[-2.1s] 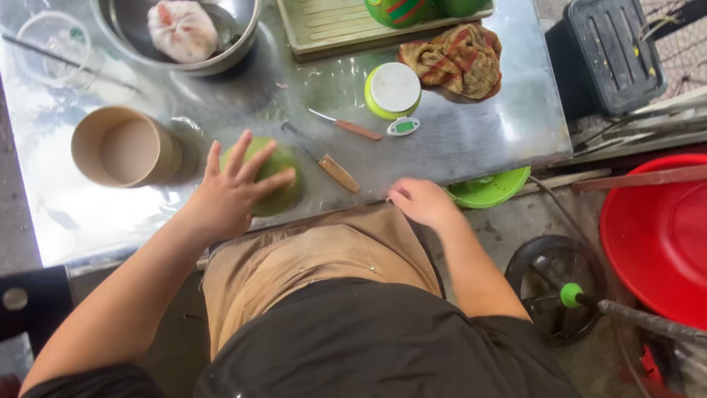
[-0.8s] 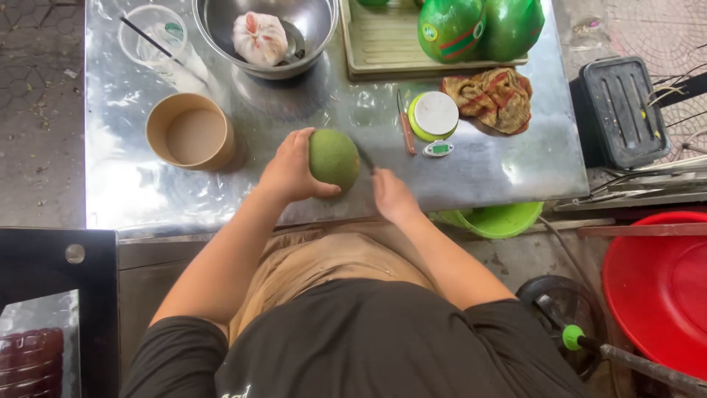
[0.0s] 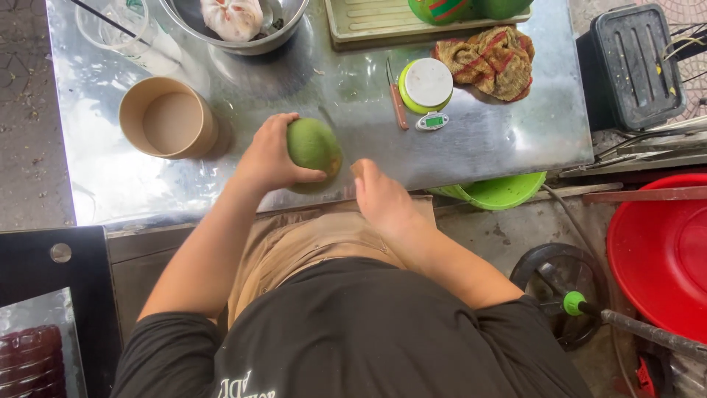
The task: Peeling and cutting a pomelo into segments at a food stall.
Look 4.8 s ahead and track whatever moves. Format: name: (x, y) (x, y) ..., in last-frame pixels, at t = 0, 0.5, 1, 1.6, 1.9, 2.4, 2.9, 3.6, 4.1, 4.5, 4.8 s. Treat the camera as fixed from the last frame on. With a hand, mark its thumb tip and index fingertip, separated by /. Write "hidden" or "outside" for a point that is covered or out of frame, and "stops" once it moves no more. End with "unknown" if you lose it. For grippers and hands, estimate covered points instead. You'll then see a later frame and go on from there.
pomelo: (309, 153) (314, 146) (309, 140) (294, 136) (291, 141) (294, 154) (308, 149) (312, 145) (316, 146) (302, 151) (302, 149)
large wooden-handled knife: (347, 158) (338, 134) (341, 137) (327, 125) (326, 134) (343, 139) (344, 138) (340, 149) (344, 155) (349, 165) (312, 145)
round pomelo peel cap: hidden hidden hidden (326, 103) (324, 112) (376, 122) stops
bunch of pomelo peel slices: hidden hidden hidden hidden hidden hidden hidden hidden hidden (356, 132) (335, 112)
left hand: (319, 179)/(294, 115) (334, 165)/(293, 112) (321, 149)/(282, 103) (299, 145)/(268, 100) (296, 152)/(269, 101) (295, 175)/(267, 126) (314, 188)/(279, 115) (336, 175)/(284, 117) (337, 175)/(290, 116) (307, 195)/(296, 110) (323, 182)/(269, 118)
right hand: (359, 181)/(364, 161) (354, 159)/(359, 154) (352, 160)/(354, 154) (338, 140)/(343, 136) (336, 152)/(341, 151) (353, 156)/(353, 149) (359, 169)/(364, 151) (349, 152)/(355, 159) (349, 152)/(346, 171) (357, 165)/(354, 179) (327, 160)/(341, 158)

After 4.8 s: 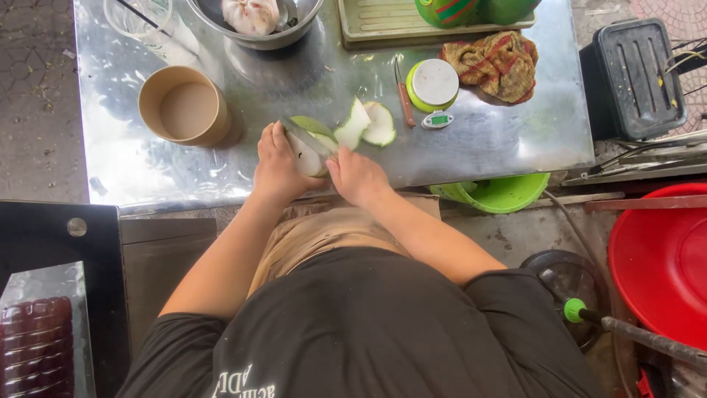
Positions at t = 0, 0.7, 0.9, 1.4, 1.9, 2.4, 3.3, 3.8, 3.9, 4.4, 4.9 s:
pomelo: (306, 149) (309, 150) (308, 146) (300, 149) (303, 148) (303, 157) (298, 147) (295, 157) (295, 147) stops
large wooden-handled knife: (316, 145) (339, 152) (342, 155) (313, 149) (329, 140) (353, 160) (326, 138) (324, 151) (312, 153) (317, 139) (327, 142)
broad pomelo peel slice: hidden hidden (325, 116) (345, 86) stops
left hand: (326, 182)/(275, 119) (330, 181)/(278, 123) (329, 181)/(278, 122) (321, 185)/(268, 121) (323, 185)/(271, 126) (309, 185)/(281, 114) (317, 172)/(264, 126) (304, 185)/(272, 116) (310, 180)/(262, 118) (310, 174)/(259, 124) (312, 172)/(261, 122)
right hand: (330, 161)/(344, 159) (348, 159)/(352, 170) (351, 159)/(344, 181) (328, 166)/(342, 161) (334, 139)/(338, 151) (365, 175)/(360, 191) (332, 138)/(334, 151) (339, 163)/(348, 167) (326, 167)/(341, 164) (326, 143)/(337, 154) (334, 151)/(336, 175)

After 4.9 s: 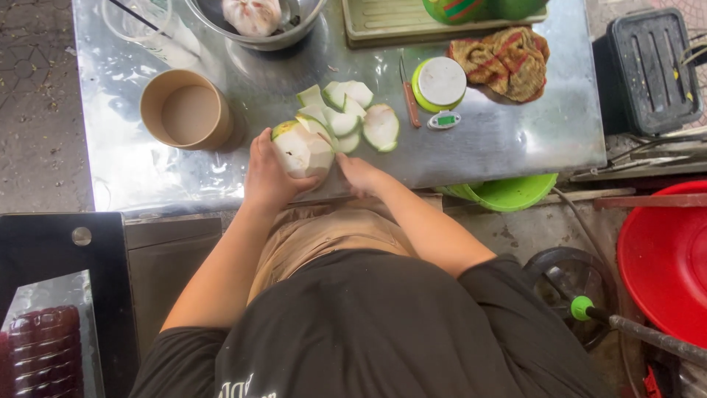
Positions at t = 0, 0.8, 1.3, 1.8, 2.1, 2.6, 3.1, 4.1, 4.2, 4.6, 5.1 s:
pomelo: (300, 153) (289, 150) (294, 150) (288, 145) (277, 136) (286, 154) (293, 159) (281, 148) (279, 143) (287, 150) (292, 153)
large wooden-handled knife: (331, 148) (304, 140) (330, 155) (321, 162) (327, 164) (313, 159) (318, 157) (328, 177) (329, 174) (328, 162) (316, 152)
thin white pith strip: hidden hidden hidden hidden (340, 153) (369, 166) stops
left hand: (317, 182)/(266, 131) (319, 173)/(255, 133) (315, 172)/(254, 132) (307, 164)/(250, 120) (285, 154)/(244, 106) (307, 183)/(251, 121) (314, 182)/(260, 134) (296, 160)/(241, 118) (295, 156)/(243, 113) (305, 181)/(265, 110) (315, 170)/(260, 128)
right hand: (339, 158)/(340, 181) (321, 160)/(335, 165) (335, 159)/(328, 182) (327, 163)/(320, 186) (339, 172)/(340, 192) (332, 178)/(342, 179) (324, 161)/(338, 162) (338, 176)/(336, 203) (340, 177)/(338, 203) (336, 165)/(337, 180) (320, 155)/(333, 162)

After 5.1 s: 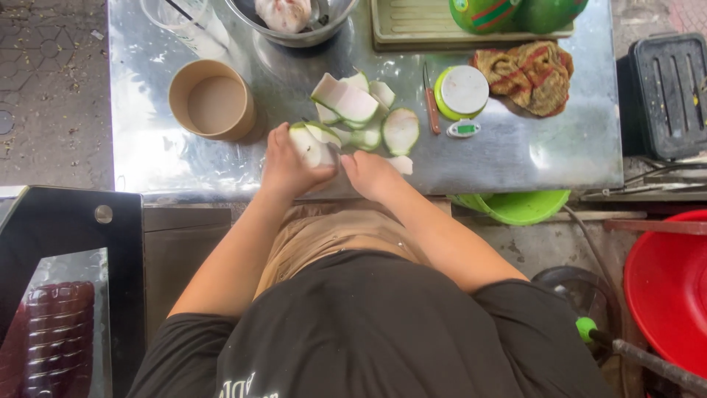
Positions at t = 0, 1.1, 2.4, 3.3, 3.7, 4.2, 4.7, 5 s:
pomelo: (312, 150) (299, 156) (292, 156) (298, 157) (294, 151) (285, 148) (291, 157) (281, 159)
large wooden-handled knife: (336, 150) (346, 162) (346, 164) (323, 148) (326, 160) (329, 173) (441, 153) (497, 131)
left hand: (333, 168)/(282, 123) (311, 190)/(283, 116) (297, 184)/(284, 119) (315, 181)/(275, 131) (310, 172)/(266, 132) (300, 166)/(257, 130) (301, 176)/(269, 129) (294, 125)/(282, 74)
right hand: (340, 154)/(352, 161) (356, 167)/(351, 180) (356, 177)/(353, 201) (328, 146)/(331, 166) (330, 152)/(330, 179) (339, 170)/(340, 199) (441, 160)/(442, 155) (485, 148)/(503, 142)

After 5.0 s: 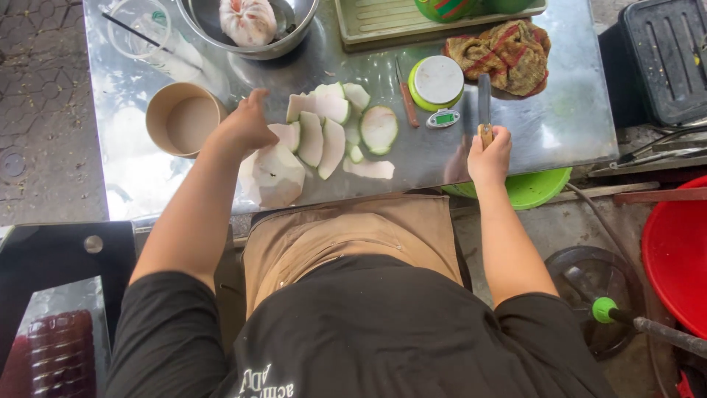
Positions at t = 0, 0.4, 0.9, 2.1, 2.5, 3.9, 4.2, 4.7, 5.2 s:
pomelo: (273, 176) (273, 176) (273, 176) (273, 176) (273, 176) (273, 176) (265, 171) (290, 157) (311, 159)
round pomelo peel cap: (379, 129) (379, 129) (379, 129) (379, 129) (379, 129) (380, 100) hidden hidden hidden
broad pomelo peel slice: (356, 96) (356, 96) (356, 96) (356, 96) (356, 96) (368, 89) hidden hidden hidden
bunch of pomelo peel slices: (318, 128) (324, 121) (327, 119) (509, 275) (504, 197) hidden hidden hidden hidden
left hand: (280, 141)/(263, 95) (274, 114)/(271, 108) (321, 136)/(324, 92) (509, 277)/(510, 243) (514, 224)/(526, 200) (366, 107)/(365, 90) (318, 153)/(293, 115) (318, 171)/(292, 126) (165, 52)/(146, 59)
right hand: (475, 137)/(493, 128) (376, 192)/(399, 174) (314, 136)/(344, 125) (494, 275)/(489, 269) (507, 209)/(501, 205) (393, 74)/(376, 70) unknown

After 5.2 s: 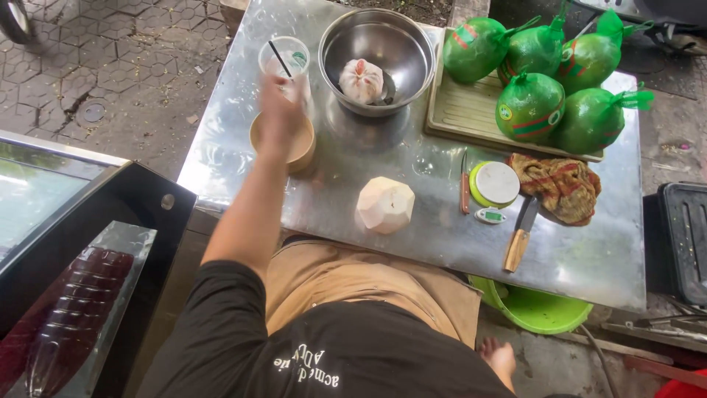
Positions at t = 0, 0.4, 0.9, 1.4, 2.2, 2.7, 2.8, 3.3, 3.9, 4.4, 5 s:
clear plastic cup with ice and straw: (285, 65) (298, 87) (299, 100) (283, 238) (316, 280) (365, 294) (375, 298) (437, 322) (497, 339) (490, 343) (496, 343)
left hand: (310, 85)/(291, 84) (286, 92)/(286, 88) (270, 118)/(263, 81) (222, 270)/(228, 194) (237, 318)/(256, 215) (290, 319)/(315, 221) (299, 323)/(325, 224) (366, 330)/(403, 237) (430, 340)/(470, 256) (426, 344)/(464, 262) (425, 346)/(467, 258)
right hand: (508, 341)/(496, 335) (529, 302)/(536, 300) (341, 202)/(344, 168) (255, 287)/(233, 268) outside unknown

